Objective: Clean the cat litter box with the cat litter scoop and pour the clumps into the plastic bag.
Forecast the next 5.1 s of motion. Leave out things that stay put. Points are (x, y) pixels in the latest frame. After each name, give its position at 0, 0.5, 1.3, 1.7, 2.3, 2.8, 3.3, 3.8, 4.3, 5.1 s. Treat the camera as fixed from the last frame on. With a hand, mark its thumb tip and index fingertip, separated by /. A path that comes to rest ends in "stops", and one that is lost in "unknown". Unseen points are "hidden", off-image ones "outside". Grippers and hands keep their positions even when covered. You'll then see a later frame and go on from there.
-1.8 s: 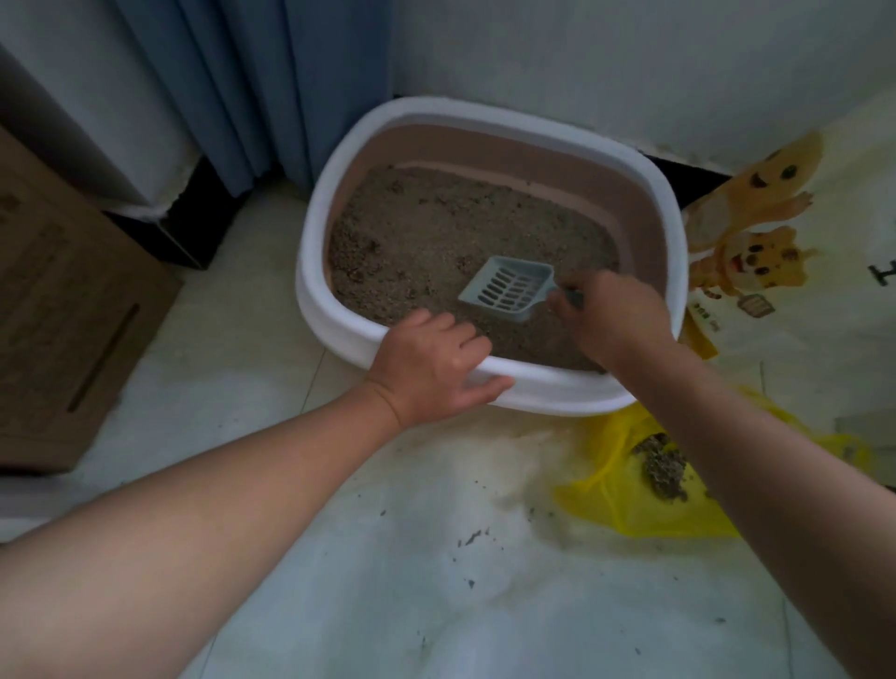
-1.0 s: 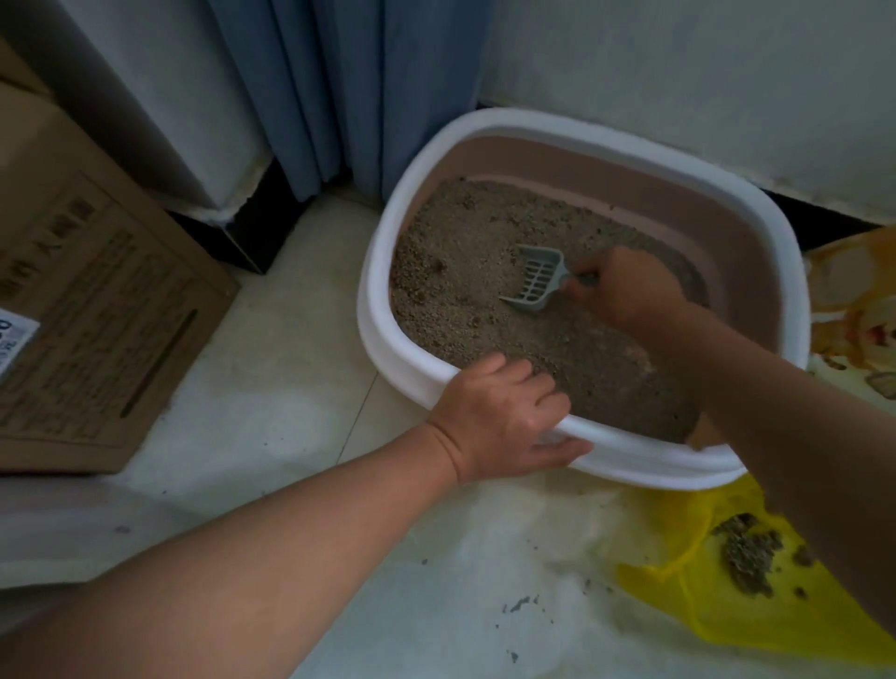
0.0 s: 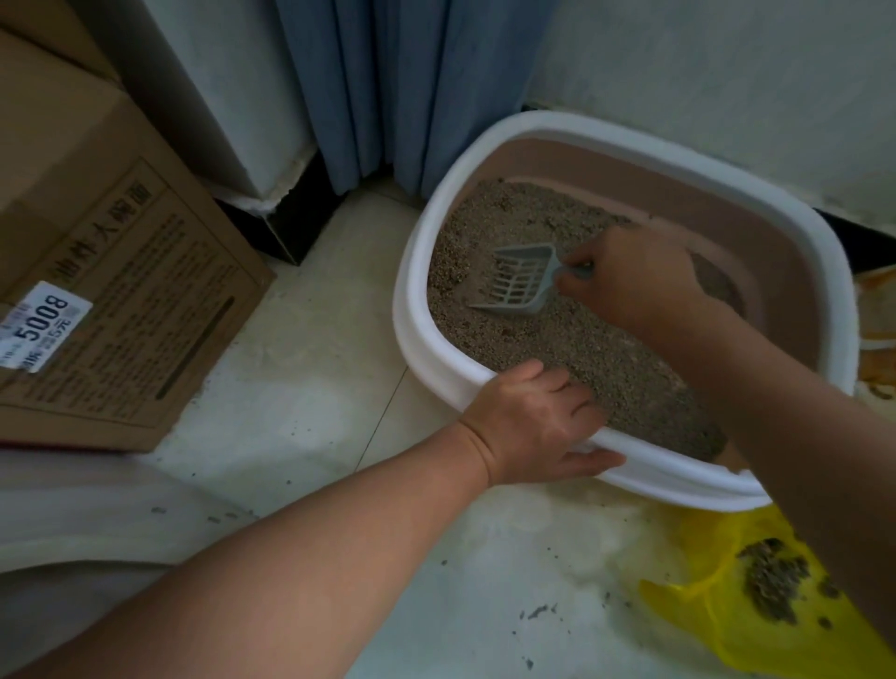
light blue slotted litter scoop: (526, 279) (487, 272) (494, 253) (546, 280) (703, 339) (872, 506) (859, 598) (885, 581) outside (652, 381)
left hand: (621, 430)/(580, 409) (621, 429)/(578, 409) (620, 429)/(573, 410) (619, 434)/(569, 411) (609, 432)/(563, 413) (602, 434)/(558, 413) (605, 436)/(556, 412) (606, 435)/(554, 412) (605, 434)/(557, 413) (568, 417)/(517, 393)
right hand: (560, 264)/(567, 265) (517, 269)/(515, 262) (540, 272)/(533, 270) (592, 304)/(584, 301) (772, 384)/(762, 365) outside outside outside outside (703, 383)/(725, 404)

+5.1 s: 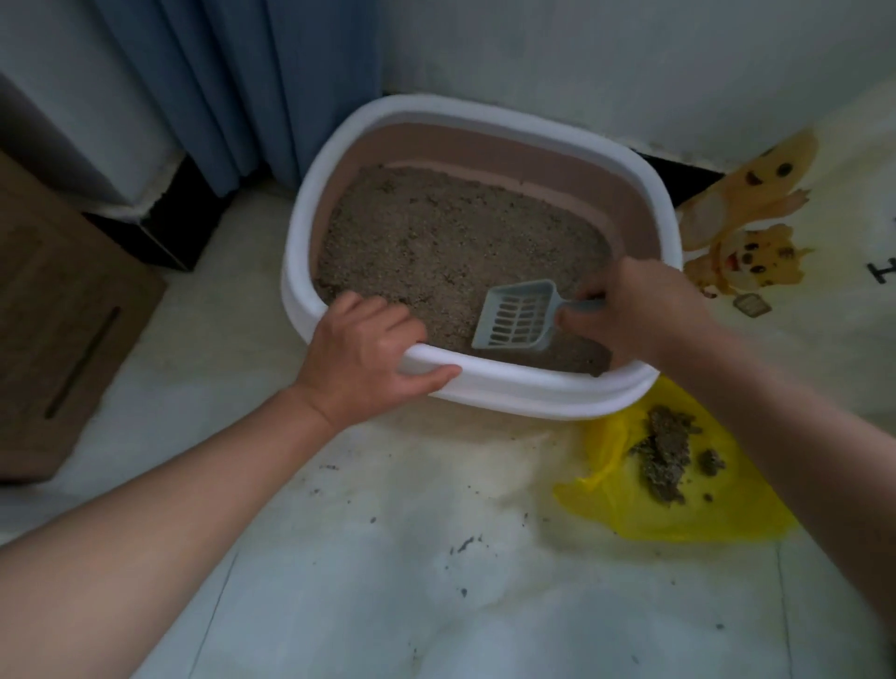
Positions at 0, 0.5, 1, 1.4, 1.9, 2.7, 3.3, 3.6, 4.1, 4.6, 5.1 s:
light blue slotted litter scoop: (524, 314) (446, 295) (386, 277) (377, 281) (391, 257) (494, 244) (520, 208) (469, 200) (414, 198) (406, 197) (421, 200)
left hand: (450, 355)/(407, 345) (404, 344)/(358, 331) stops
right hand: (561, 306)/(584, 321) (471, 283)/(487, 295) (400, 274)/(412, 271) (402, 285)/(412, 290) (435, 263)/(437, 266) (530, 252)/(537, 253) (557, 208)/(571, 218) (493, 202)/(508, 204) (428, 206)/(439, 218) (429, 207)/(435, 208) (461, 220)/(463, 232)

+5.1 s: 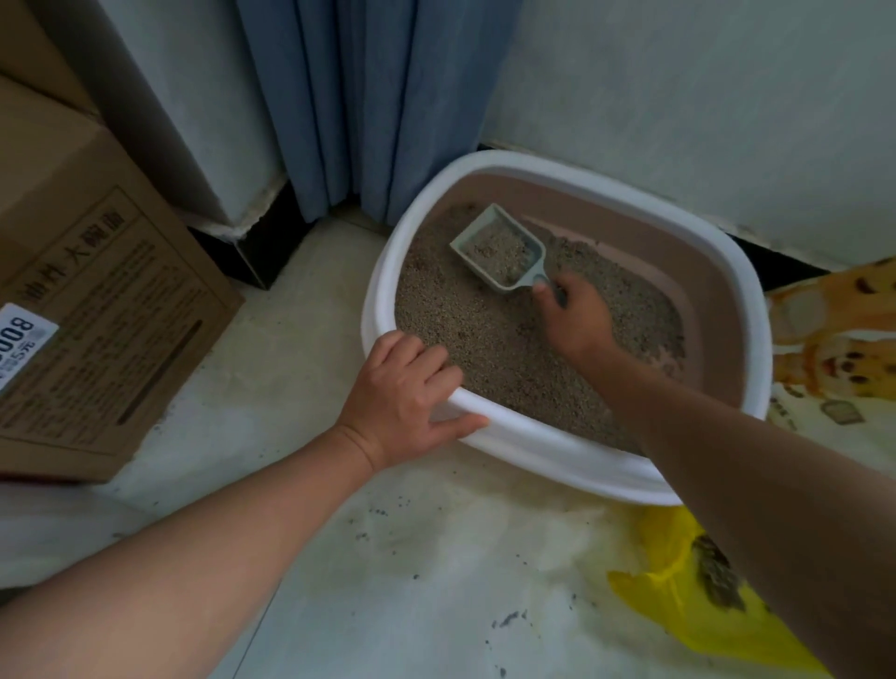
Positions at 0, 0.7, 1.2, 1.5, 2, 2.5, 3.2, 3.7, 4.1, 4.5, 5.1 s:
light blue slotted litter scoop: (504, 253) (542, 293) (616, 337) (661, 338) (814, 537) (785, 563) (786, 419) (583, 354) (567, 361) (473, 304) (453, 269)
left hand: (482, 400)/(437, 380) (480, 404)/(437, 378) (491, 419)/(438, 393) (581, 451)/(534, 421) (590, 453)/(541, 432) (593, 459)/(543, 442) (594, 448)/(545, 435) (596, 445)/(547, 427) (601, 445)/(549, 430) stops
right hand: (542, 280)/(540, 289) (583, 327)/(580, 336) (663, 371)/(657, 377) (715, 380)/(710, 385) (879, 581)/outside (848, 572)/(864, 660) (854, 466)/(805, 523) (631, 371)/(627, 359) (604, 365)/(602, 364) (495, 302)/(498, 300) (497, 282)/(494, 274)

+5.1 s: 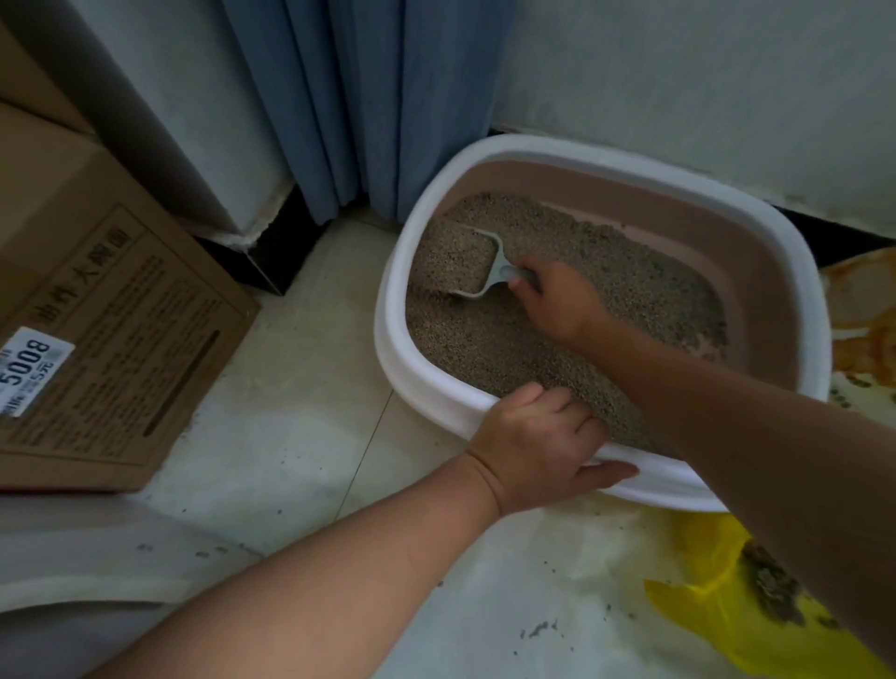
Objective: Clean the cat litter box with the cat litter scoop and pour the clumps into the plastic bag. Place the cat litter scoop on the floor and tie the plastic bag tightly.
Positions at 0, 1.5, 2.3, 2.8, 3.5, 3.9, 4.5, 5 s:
light blue slotted litter scoop: (468, 263) (758, 382) (859, 585) (832, 581) (732, 441) (603, 348) (379, 385) (336, 411)
left hand: (629, 441)/(577, 433) (625, 453)/(567, 433) (619, 449)/(565, 430) (620, 452)/(564, 435) (625, 460)/(586, 433) (493, 458)/(491, 426) (323, 463)/(335, 492) (344, 460)/(339, 481)
right hand: (513, 274)/(511, 266) (862, 438)/(842, 425) outside outside (811, 530)/(804, 593) (627, 456)/(594, 467) (376, 494)/(369, 487) (324, 499)/(328, 501)

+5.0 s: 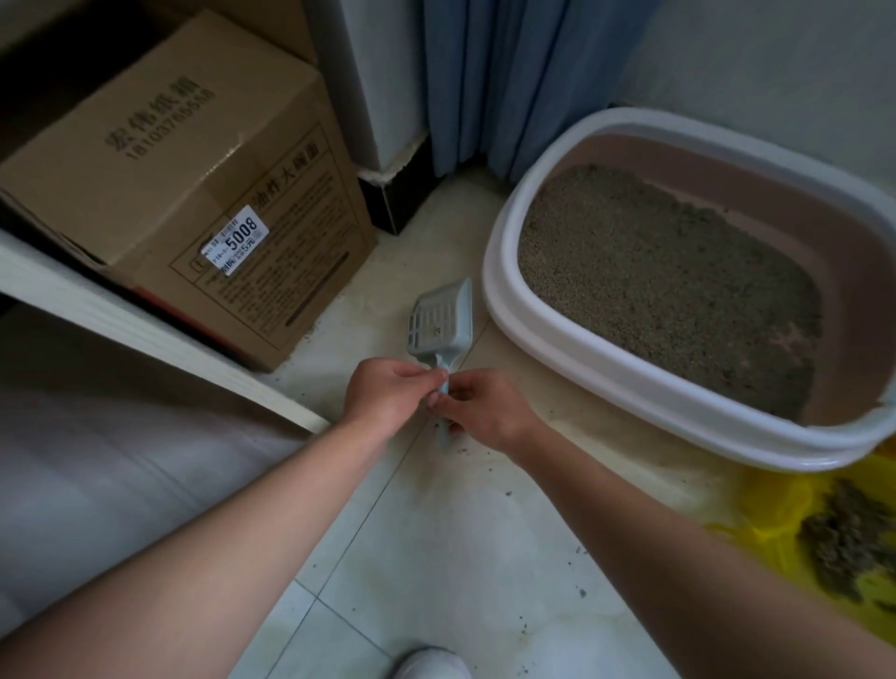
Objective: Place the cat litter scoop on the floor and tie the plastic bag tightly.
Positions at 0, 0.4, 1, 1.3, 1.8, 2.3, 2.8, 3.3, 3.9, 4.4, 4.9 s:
light blue slotted litter scoop: (441, 330) (431, 325) (436, 306) stops
yellow plastic bag: (826, 540) (826, 540) (826, 540) (826, 540) (826, 540) (826, 540) (826, 540) (826, 540) (826, 540) (874, 559) (869, 556)
left hand: (445, 369)/(439, 385) (433, 357)/(425, 363) (418, 340)/(407, 347) (421, 348)/(406, 348) (428, 339)/(410, 322) (524, 360)/(505, 359) (848, 336)/(780, 324) outside outside/(861, 503) (828, 554)/(850, 513) (822, 540)/(801, 502)
right hand: (428, 395)/(428, 399) (446, 387)/(433, 389) (487, 364)/(476, 357) (486, 372)/(478, 363) (493, 370)/(497, 352) (588, 386)/(581, 366) outside outside outside outside outside

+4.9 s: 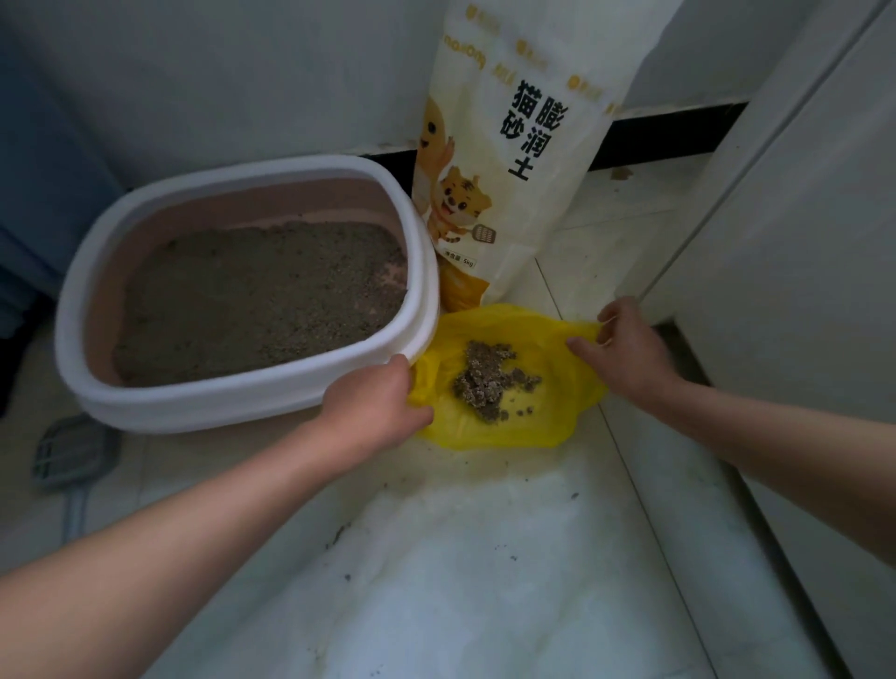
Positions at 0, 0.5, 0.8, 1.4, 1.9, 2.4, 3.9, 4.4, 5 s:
yellow plastic bag: (501, 378) (514, 365) (532, 332) (516, 333) (515, 362) (512, 361) (502, 388) (529, 383) (515, 348)
left hand: (429, 401)/(404, 386) (446, 292)/(442, 316) (438, 185)/(457, 210) (452, 200)/(441, 236) (465, 361)/(471, 359) (493, 349)/(535, 313) (486, 341)/(491, 314) (496, 502)/(519, 397) (472, 265)/(473, 293)
right hand: (569, 337)/(598, 322) (577, 324)/(605, 338) (606, 238)/(627, 257) (578, 269)/(586, 267) (549, 370)/(556, 351) (568, 334)/(571, 329) (540, 336)/(549, 332) (577, 371)/(605, 321) (578, 280)/(605, 305)

